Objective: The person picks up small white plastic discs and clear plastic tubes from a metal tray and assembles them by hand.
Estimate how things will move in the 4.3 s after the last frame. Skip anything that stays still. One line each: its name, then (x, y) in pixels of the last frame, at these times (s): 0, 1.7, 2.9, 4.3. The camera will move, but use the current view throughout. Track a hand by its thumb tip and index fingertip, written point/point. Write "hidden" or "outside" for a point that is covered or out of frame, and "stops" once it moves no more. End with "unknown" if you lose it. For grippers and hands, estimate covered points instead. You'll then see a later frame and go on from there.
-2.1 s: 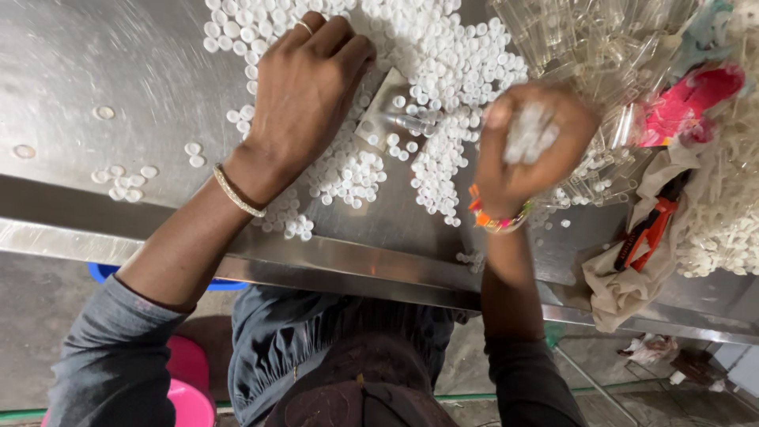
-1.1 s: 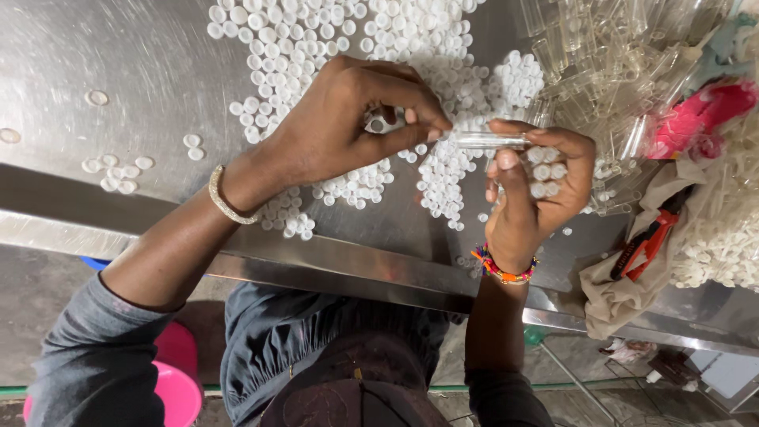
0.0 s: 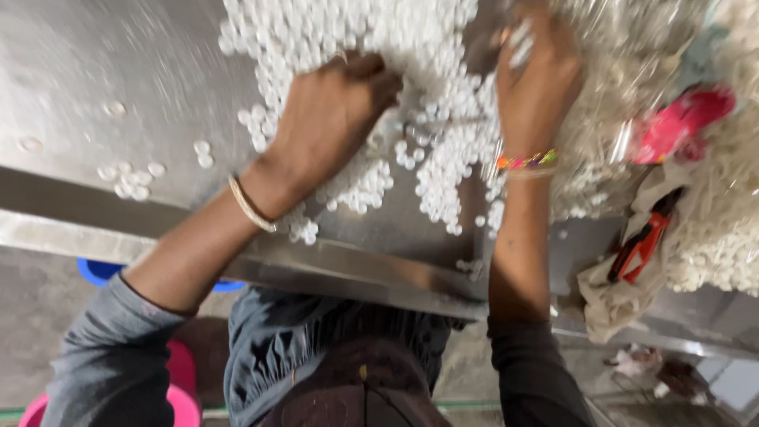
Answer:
clear plastic tube: hidden hidden (475, 143) (529, 191)
left hand: (389, 92)/(389, 90) (400, 76)/(406, 34) (436, 147)/(445, 137) (442, 166)/(451, 130)
right hand: (515, 26)/outside outside (460, 146)/(494, 134) (477, 159)/(503, 147)

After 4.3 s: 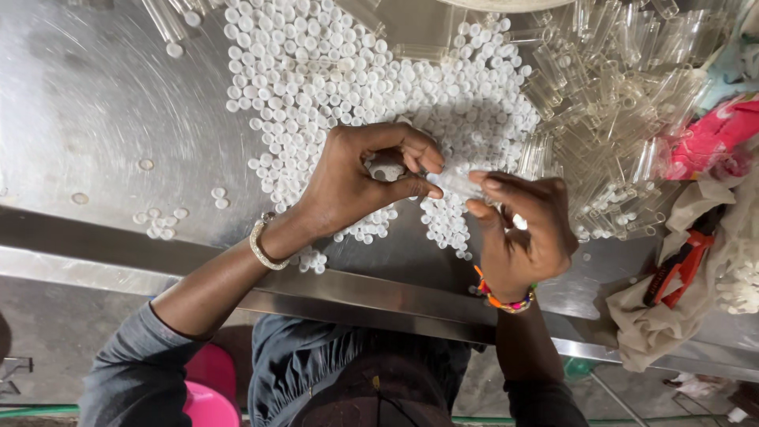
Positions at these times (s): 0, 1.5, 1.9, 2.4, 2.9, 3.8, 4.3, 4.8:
bunch of capped clear tubes: hidden hidden hidden hidden (541, 177) (454, 199) (433, 216) hidden
left hand: (432, 195)/(438, 160) (438, 180)/(444, 162) (440, 191)/(439, 170) (441, 189)/(437, 171) (439, 188)/(434, 170) (415, 150)/(429, 137) (569, 126)/(581, 122) (567, 149)/(567, 148)
right hand: (465, 188)/(489, 177) (481, 154)/(487, 126) (512, 158)/(501, 125) (507, 161)/(502, 118) (506, 159)/(515, 148) (430, 180)/(459, 175) (423, 203)/(452, 182) (399, 190)/(403, 169)

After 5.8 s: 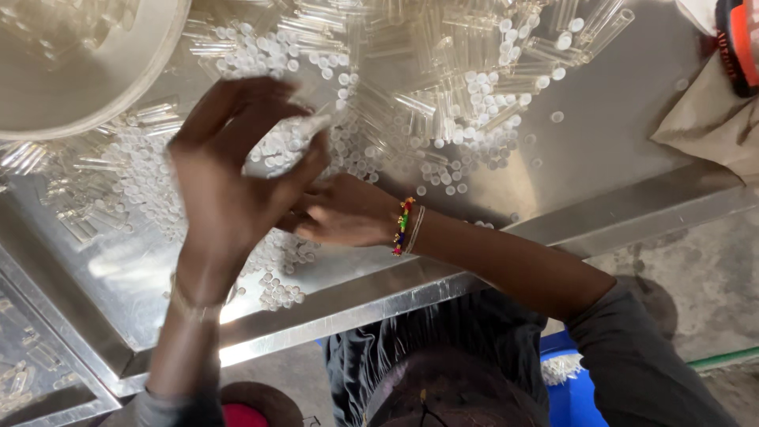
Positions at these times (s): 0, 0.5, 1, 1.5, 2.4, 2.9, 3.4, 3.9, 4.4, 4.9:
bunch of capped clear tubes: hidden hidden (358, 149) (369, 84) (340, 160) (328, 171) (336, 183) (277, 225) (269, 215) (237, 146)
clear plastic tube: (311, 125) (259, 382) hidden hidden hidden hidden hidden hidden hidden hidden
clear plastic tube: hidden hidden hidden hidden (324, 187) (317, 200) (317, 202) (254, 214) hidden hidden
left hand: (309, 130)/(297, 116) (275, 392)/(270, 376) (260, 337)/(255, 321) (233, 200)/(238, 207) (236, 181)/(227, 183) (234, 178)/(233, 176) (257, 215)/(243, 202) (254, 203)/(233, 192) (238, 179)/(232, 179) (234, 198)/(232, 191)
right hand: (293, 225)/(283, 212) (331, 178)/(305, 180) (340, 135)/(333, 129) (369, 77)/(343, 66) (318, 162)/(338, 168) (309, 175)/(306, 165) (313, 180)/(325, 184) (258, 206)/(267, 205) (234, 186)/(231, 184) (256, 139)/(192, 138)

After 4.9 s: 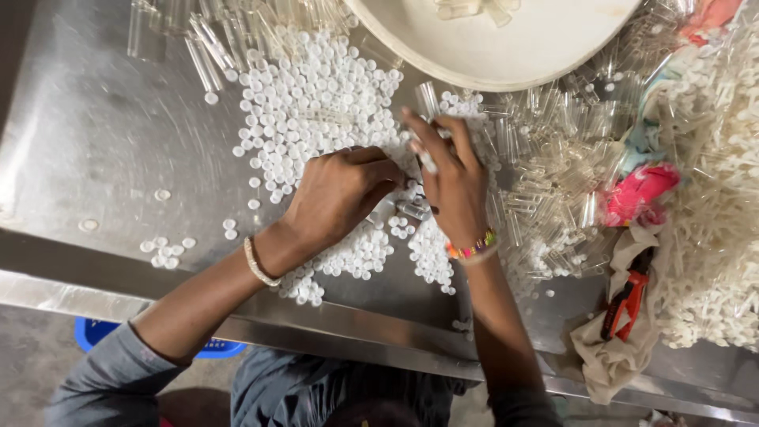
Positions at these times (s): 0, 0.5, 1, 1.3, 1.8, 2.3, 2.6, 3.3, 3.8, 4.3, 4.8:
bunch of capped clear tubes: (423, 154) (485, 258) (435, 229) (438, 166) (436, 165) (469, 225) (429, 230) (417, 146) (457, 241) (427, 227) (432, 208)
clear plastic tube: (428, 100) (438, 217) (400, 201) hidden hidden hidden hidden hidden hidden hidden hidden
clear plastic tube: hidden hidden hidden hidden (391, 143) (414, 208) (389, 209) hidden hidden hidden hidden
left hand: (396, 186)/(398, 180) (412, 222)/(412, 201) (336, 192)/(355, 169) (366, 189)/(361, 182) (377, 194)/(376, 186) (394, 204)/(384, 199) (361, 172)/(367, 163) (382, 179)/(385, 170) (410, 222)/(400, 203) (386, 208)/(375, 191) (408, 173)/(412, 163)
right hand: (431, 160)/(410, 121) (450, 223)/(470, 214) (403, 214)/(425, 205) (405, 147)/(415, 138) (400, 159)/(402, 142) (438, 206)/(448, 206) (403, 208)/(417, 213) (405, 143)/(402, 125) (438, 211)/(445, 212) (409, 202)/(416, 209) (428, 179)/(438, 184)

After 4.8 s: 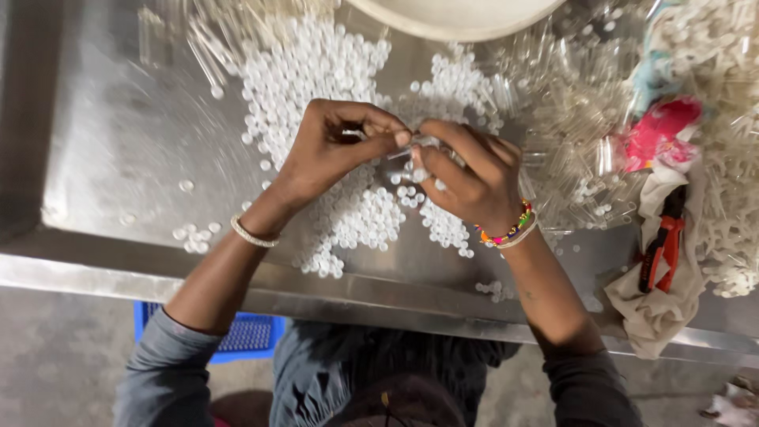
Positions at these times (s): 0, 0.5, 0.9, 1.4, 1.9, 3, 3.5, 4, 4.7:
clear plastic tube: hidden hidden hidden hidden hidden (411, 155) (435, 169) (392, 190) hidden
left hand: (398, 141)/(403, 132) (381, 58)/(374, 50) (360, 74)/outside (383, 103)/(288, 28) (429, 122)/(410, 41) (391, 151)/(396, 146) (404, 189)/(414, 178) (384, 172)/(398, 154) (352, 146)/(359, 141)
right hand: (421, 148)/(431, 152) outside (471, 221)/(503, 187) (462, 165)/(490, 116) (463, 140)/(467, 103) (469, 153)/(467, 124) (433, 177)/(435, 155) (399, 201)/(408, 188) (353, 79)/(346, 65)

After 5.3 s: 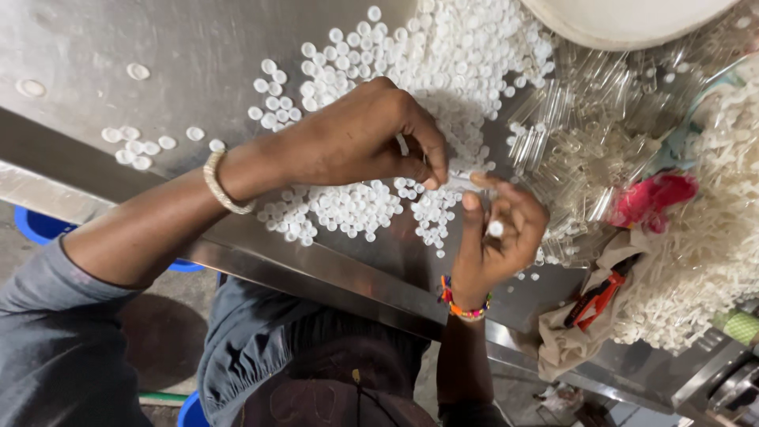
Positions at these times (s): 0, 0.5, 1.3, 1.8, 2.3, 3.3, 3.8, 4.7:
bunch of capped clear tubes: (496, 229) (446, 216) (471, 225) (486, 230) (441, 201) (496, 225) (436, 217) (505, 204)
clear plastic tube: (465, 181) (409, 172) hidden hidden hidden hidden hidden hidden
clear plastic tube: hidden hidden hidden (447, 198) (404, 171) hidden hidden hidden
clear plastic tube: hidden hidden hidden hidden hidden (447, 190) (409, 179) hidden
left hand: (430, 173)/(441, 173) (389, 119)/(418, 116) (436, 184)/(445, 169) (426, 187)/(451, 167) (398, 110)/(417, 97) (422, 183)/(424, 178) (402, 112)/(430, 93) (411, 177)/(426, 181)
right hand: (471, 198)/(504, 192) (415, 188)/(443, 193) (444, 68)/(412, 33) (463, 194)/(471, 207) (415, 165)/(436, 180) (469, 186)/(479, 200) (421, 176)/(437, 197) (471, 175)/(478, 179)

